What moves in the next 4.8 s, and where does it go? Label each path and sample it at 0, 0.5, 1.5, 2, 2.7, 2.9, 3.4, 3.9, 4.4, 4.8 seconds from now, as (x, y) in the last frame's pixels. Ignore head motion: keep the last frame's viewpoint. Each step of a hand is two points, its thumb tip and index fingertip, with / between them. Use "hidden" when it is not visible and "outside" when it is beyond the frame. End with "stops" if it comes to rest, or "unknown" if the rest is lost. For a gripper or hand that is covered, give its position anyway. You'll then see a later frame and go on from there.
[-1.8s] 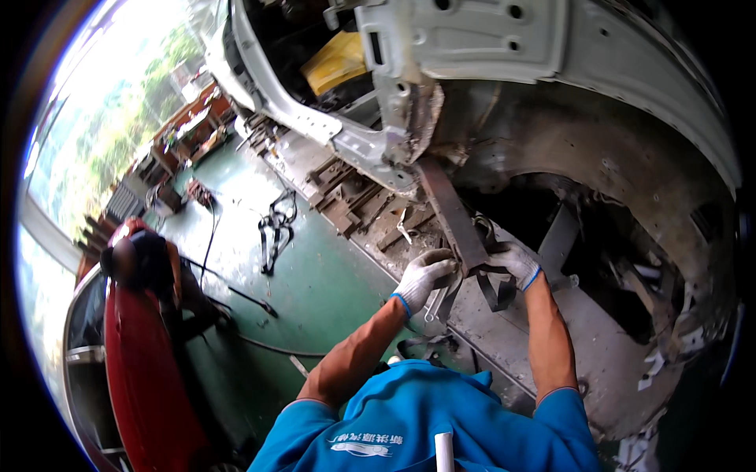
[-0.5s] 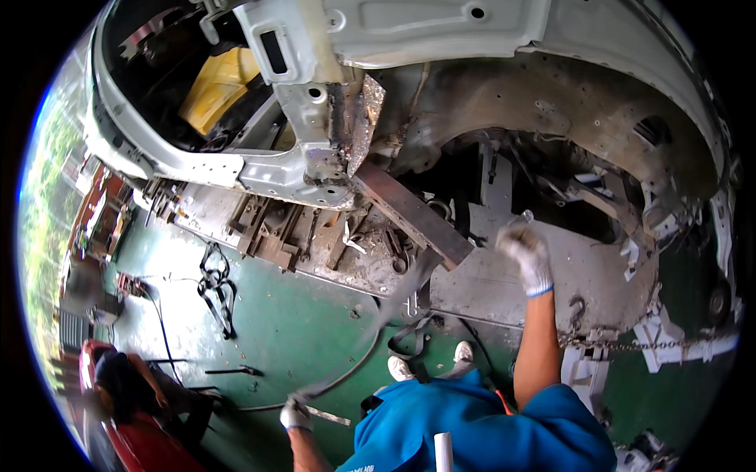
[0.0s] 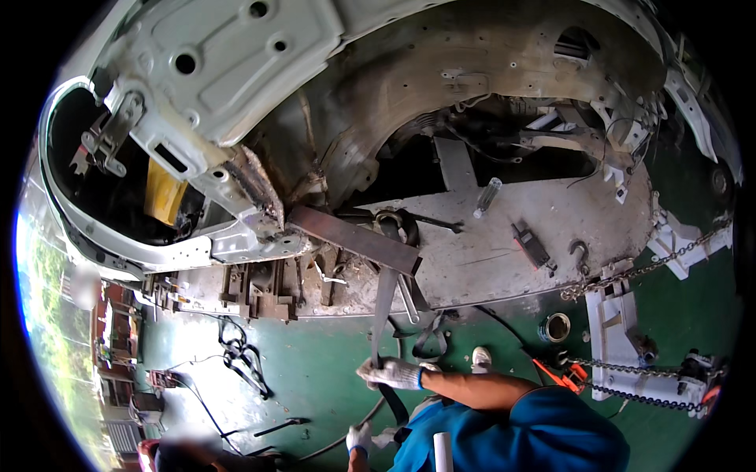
black webbing strap: (382, 336) (403, 349) (402, 334) (399, 331) (400, 331) (402, 320) (397, 311) (416, 322) (416, 316) (423, 299)
left hand: (369, 427)/(363, 427) (407, 361)/(400, 350) (418, 344)/(430, 339) (411, 342)/(413, 333) (408, 346)/(408, 339) (412, 339)/(406, 333) (404, 331)/(404, 325) (416, 328)/(423, 327) (427, 349)/(441, 340) (393, 333)/(395, 331)
right hand: (361, 378)/(359, 377) (424, 343)/(413, 331) (439, 363)/(426, 362) (420, 309)/(417, 301) (424, 319)/(420, 315) (422, 310)/(415, 303) (411, 331)/(409, 325) (444, 328)/(436, 328) (434, 316)/(428, 315) (471, 259)/(464, 262)

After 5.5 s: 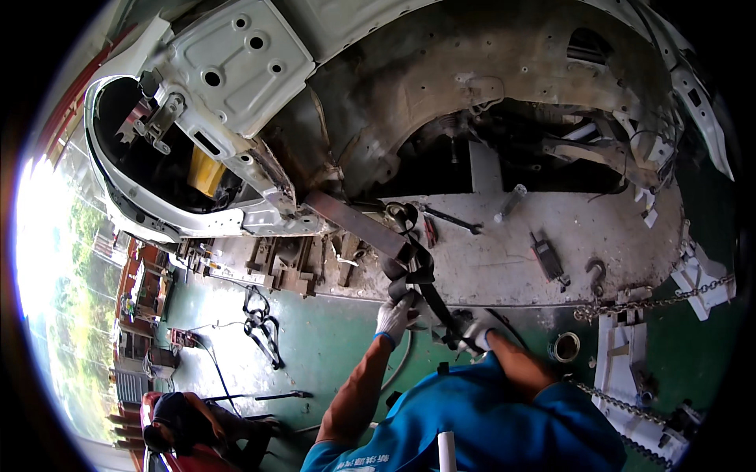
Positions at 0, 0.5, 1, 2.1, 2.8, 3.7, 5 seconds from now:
black webbing strap: (416, 283) (404, 299) (406, 306) (396, 291) (396, 292) (400, 306) (407, 284)
left hand: (413, 293)/(414, 295) (413, 317)/(418, 311) (399, 317)/(404, 306) (394, 319)/(400, 292) (397, 312)/(397, 296) (418, 316)/(423, 299) (381, 348)/(377, 343)
right hand: (461, 342)/(461, 338) (443, 330)/(447, 332) (428, 326)/(427, 324) (416, 295)/(413, 289) (411, 301)/(411, 302) (405, 304)/(397, 302) (445, 242)/(443, 242)

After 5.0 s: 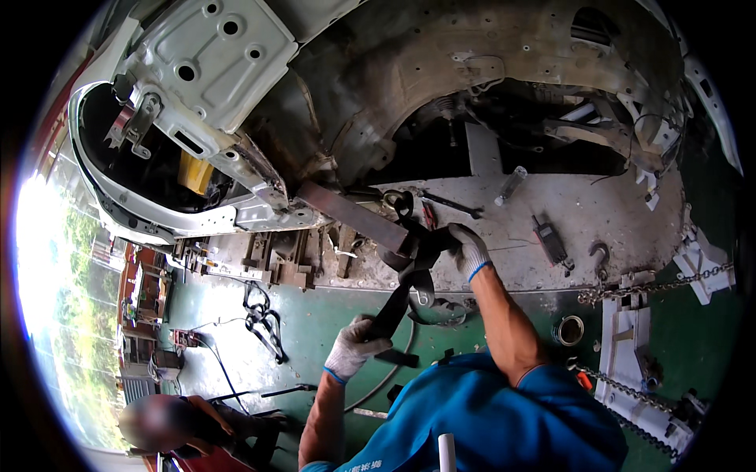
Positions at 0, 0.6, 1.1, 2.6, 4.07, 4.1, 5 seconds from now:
black webbing strap: (412, 274) (430, 257) (418, 262) (419, 277) stops
steel hook with chain: (599, 257) (599, 257) (599, 257) (599, 257) (599, 257) (599, 257) (603, 273)
left hand: (387, 343)/(383, 338) (399, 270)/(402, 295) (381, 317)/(381, 341) (393, 347)/(390, 355) (397, 357)/(394, 362) (397, 356)/(394, 361) (340, 302)/(341, 301)
right hand: (450, 227)/(448, 227) (438, 208)/(445, 209) (462, 201)/(454, 206) (402, 199)/(406, 190) (580, 384)/(577, 389) (584, 368)/(581, 375) (596, 295)/(598, 286)

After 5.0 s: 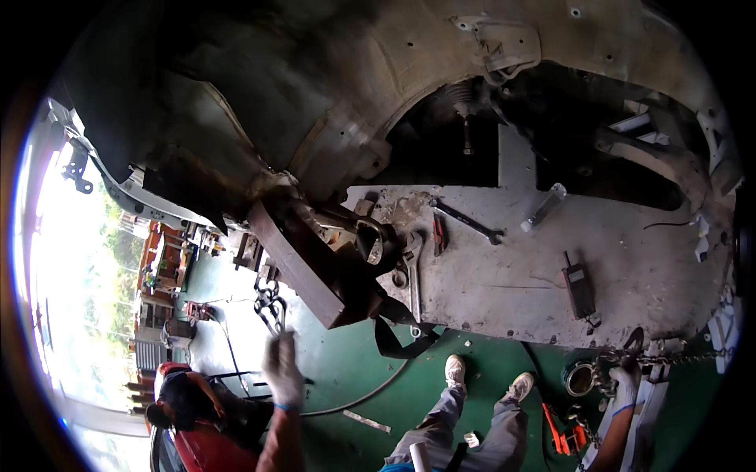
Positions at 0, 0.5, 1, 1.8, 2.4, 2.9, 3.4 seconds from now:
steel hook with chain: (632, 347) (472, 210) (389, 195) (386, 220) (404, 238) (373, 249) (373, 249)
left hand: (293, 337)/(297, 334) (319, 219)/(312, 207) (328, 223)/(320, 210) (324, 223)/(316, 214) (304, 223)/(307, 214) (312, 217)/(296, 199) (325, 197)/(326, 186)
right hand: (616, 368)/(623, 355) (489, 251)/(510, 235) (413, 229)/(426, 208) (410, 250)/(419, 234) (418, 254)/(436, 231) (548, 448)/(551, 447) (509, 456)/(510, 453)

